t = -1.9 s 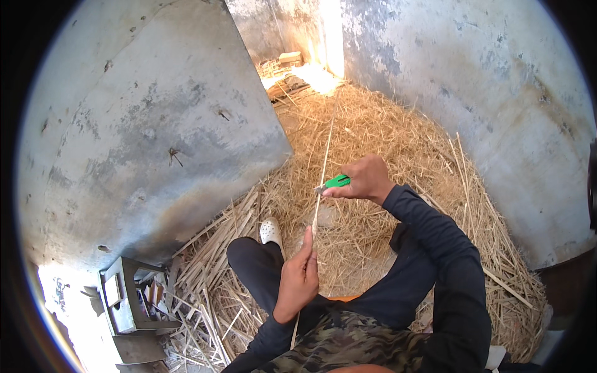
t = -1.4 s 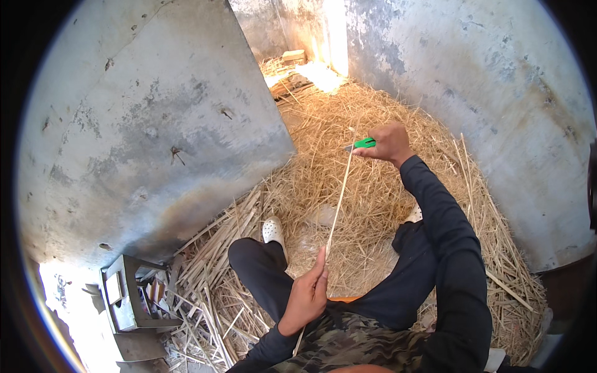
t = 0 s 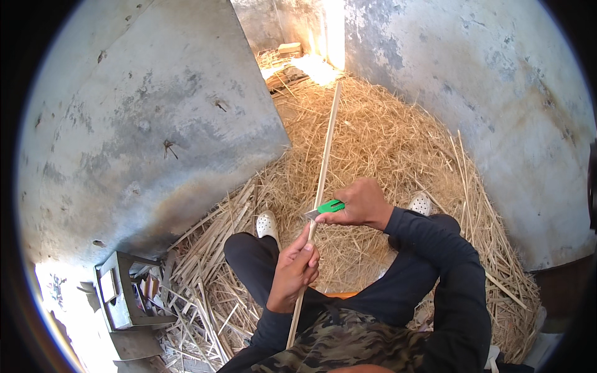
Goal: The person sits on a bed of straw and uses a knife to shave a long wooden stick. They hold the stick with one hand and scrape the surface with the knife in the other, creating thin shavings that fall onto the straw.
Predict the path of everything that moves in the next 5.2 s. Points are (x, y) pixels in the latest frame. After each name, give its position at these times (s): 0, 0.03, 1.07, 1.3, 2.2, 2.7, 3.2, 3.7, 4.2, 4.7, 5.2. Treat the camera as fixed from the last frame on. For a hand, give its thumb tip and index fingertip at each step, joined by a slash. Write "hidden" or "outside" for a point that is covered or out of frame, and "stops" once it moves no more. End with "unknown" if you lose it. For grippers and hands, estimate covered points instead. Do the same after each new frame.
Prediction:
long thin wooden stick: (318, 200) (317, 200) (318, 204) (316, 200) (341, 228) (322, 201) (316, 202) (310, 198) (332, 211) (325, 218) (350, 236)
green utility knife: (328, 207) (330, 202) (371, 141) (336, 201) (389, 111) (340, 204) (336, 194) (333, 191) (364, 135) (351, 167) (401, 109)
left hand: (311, 245)/(310, 222) (310, 245)/(310, 222) (306, 247)/(310, 228) (305, 236)/(310, 216) (327, 273)/(334, 252) (310, 240)/(322, 228) (309, 228)/(323, 215) (301, 222)/(318, 209) (318, 239)/(332, 226) (317, 256)/(331, 243) (335, 287)/(346, 273)
right hand: (321, 214)/(349, 198) (320, 218)/(347, 202) (358, 144)/(382, 154) (326, 217)/(353, 199) (379, 106)/(396, 122) (332, 212)/(359, 198) (327, 212)/(355, 191) (322, 205)/(350, 191) (339, 160)/(366, 159) (341, 175)/(363, 173) (389, 105)/(403, 122)

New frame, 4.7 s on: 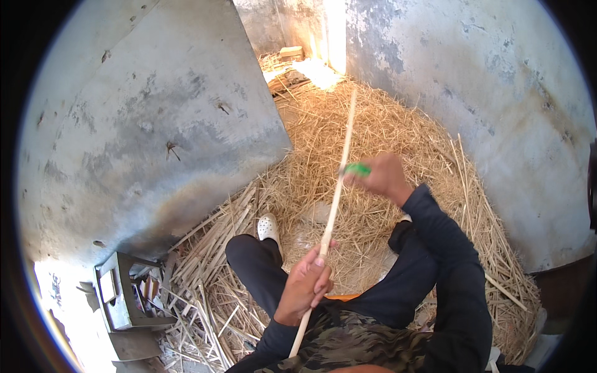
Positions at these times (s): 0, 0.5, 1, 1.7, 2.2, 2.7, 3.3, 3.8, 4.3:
long thin wooden stick: (331, 219) (355, 238) (327, 201) (319, 205) (316, 205) (337, 234) (320, 203) (324, 195) (322, 196)
green utility knife: (357, 170) (406, 114) (344, 202) (335, 213) (336, 190) (383, 127) (385, 133) (345, 201) (347, 176)
left hand: (323, 257)/(336, 244) (340, 288)/(351, 275) (319, 247)/(321, 229) (315, 251)/(315, 230) (313, 245)/(315, 226) (325, 278)/(328, 259) (310, 251)/(313, 234) (319, 238)/(319, 219) (322, 242)/(318, 221)
right hand: (348, 178)/(369, 176) (395, 109)/(409, 127) (335, 208)/(360, 195) (327, 222)/(355, 205) (330, 192)/(361, 178) (370, 129)/(394, 136) (381, 132)/(396, 139) (335, 216)/(365, 198) (336, 186)/(367, 173)

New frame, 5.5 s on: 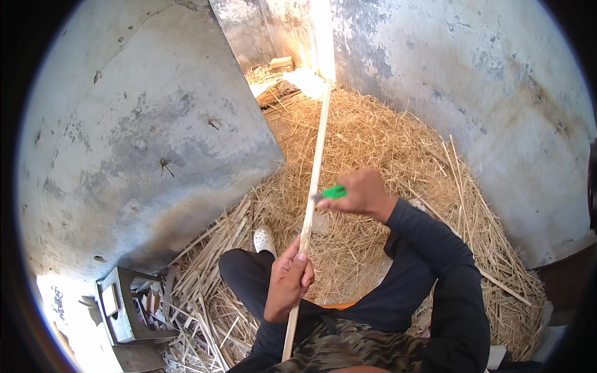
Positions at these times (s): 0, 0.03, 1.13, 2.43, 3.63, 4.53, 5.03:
long thin wooden stick: (310, 211) (311, 211) (314, 220) (316, 224) (314, 218) (323, 236) (298, 226)
green utility knife: (332, 193) (330, 200) (336, 179) (345, 187) (333, 196) (352, 140) (346, 160)
left hand: (304, 254)/(307, 232) (304, 254)/(307, 232) (303, 256)/(314, 239) (306, 269)/(310, 248) (305, 257)/(314, 236) (312, 281)/(324, 264) (297, 268)/(297, 249)
right hand: (321, 206)/(350, 192) (321, 209)/(349, 194) (320, 194)/(350, 188) (337, 191)/(362, 184) (320, 214)/(348, 198) (338, 148)/(365, 150) (334, 170)/(364, 173)

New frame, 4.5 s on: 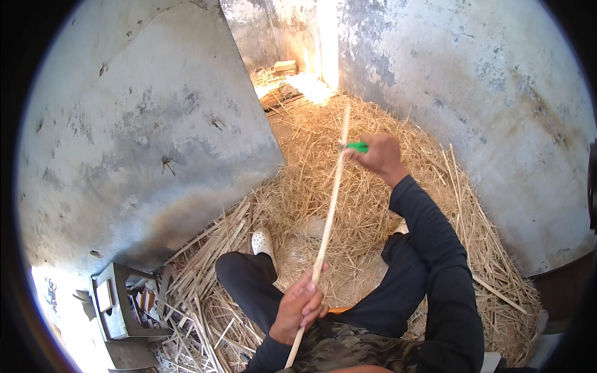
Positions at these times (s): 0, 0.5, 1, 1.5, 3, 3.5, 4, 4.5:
long thin wooden stick: (326, 239) (301, 229) (314, 222) (355, 258) (321, 242) (316, 227) (312, 222) (313, 222)
green utility knife: (356, 146) (350, 166) (341, 185) (410, 125) (357, 144) (386, 143) (327, 204) (333, 182)
left hand: (313, 283)/(325, 266) (298, 270)/(298, 251) (306, 271)/(307, 249) (327, 315)/(334, 294) (316, 283)/(309, 258) (307, 272)/(308, 251) (307, 258)/(307, 236) (310, 267)/(303, 241)
right hand: (343, 154)/(369, 156) (338, 175)/(367, 179) (328, 205)/(359, 187) (401, 113)/(410, 138) (343, 147)/(371, 154) (370, 137)/(392, 154) (314, 219)/(347, 210) (319, 192)/(346, 190)

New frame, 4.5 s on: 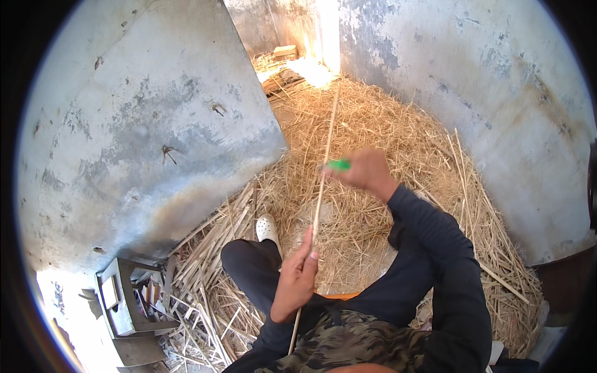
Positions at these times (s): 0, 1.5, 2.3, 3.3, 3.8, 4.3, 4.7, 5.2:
long thin wooden stick: (318, 207) (315, 203) (344, 229) (313, 206) (339, 228) (318, 205) (315, 205) (311, 205)
green utility knife: (338, 165) (332, 179) (398, 107) (335, 181) (387, 111) (334, 202) (335, 179) (324, 204)
left hand: (317, 254)/(309, 228) (308, 247)/(310, 224) (327, 281)/(332, 259) (311, 258)/(305, 233) (329, 279)/(326, 254) (305, 252)/(312, 231) (310, 256)/(306, 231) (309, 256)/(302, 229)
right hand: (323, 176)/(350, 174) (319, 194)/(350, 182) (383, 102)/(403, 121) (321, 199)/(347, 189) (375, 105)/(396, 123) (322, 216)/(354, 202) (322, 195)/(352, 182) (313, 223)/(344, 202)

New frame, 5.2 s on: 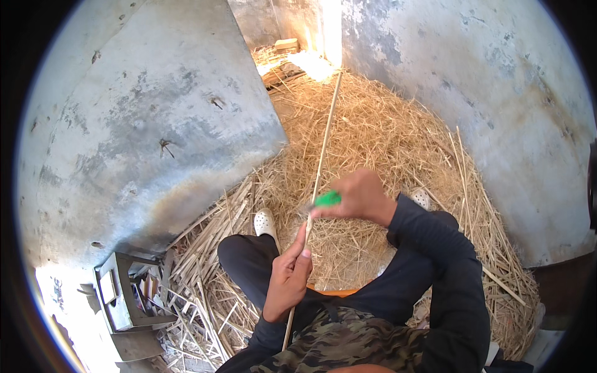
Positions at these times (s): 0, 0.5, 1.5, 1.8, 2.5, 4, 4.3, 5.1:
long thin wooden stick: (312, 201) (324, 211) (310, 210) (315, 216) (313, 202) (319, 199) (321, 206) (316, 221)
green utility knife: (326, 200) (355, 134) (326, 196) (334, 177) (333, 200) (345, 163) (344, 161) (385, 124)
left hand: (309, 253)/(302, 225) (316, 263)/(311, 233) (308, 258)/(301, 228) (310, 263)/(305, 234) (306, 248)/(304, 223) (313, 255)/(308, 228) (317, 259)/(312, 232) (305, 270)/(310, 250)
right hand: (314, 219)/(346, 199) (336, 157)/(368, 158) (314, 212)/(342, 197) (323, 185)/(351, 179) (323, 209)/(351, 193) (329, 178)/(359, 174) (329, 179)/(358, 172) (368, 126)/(394, 140)

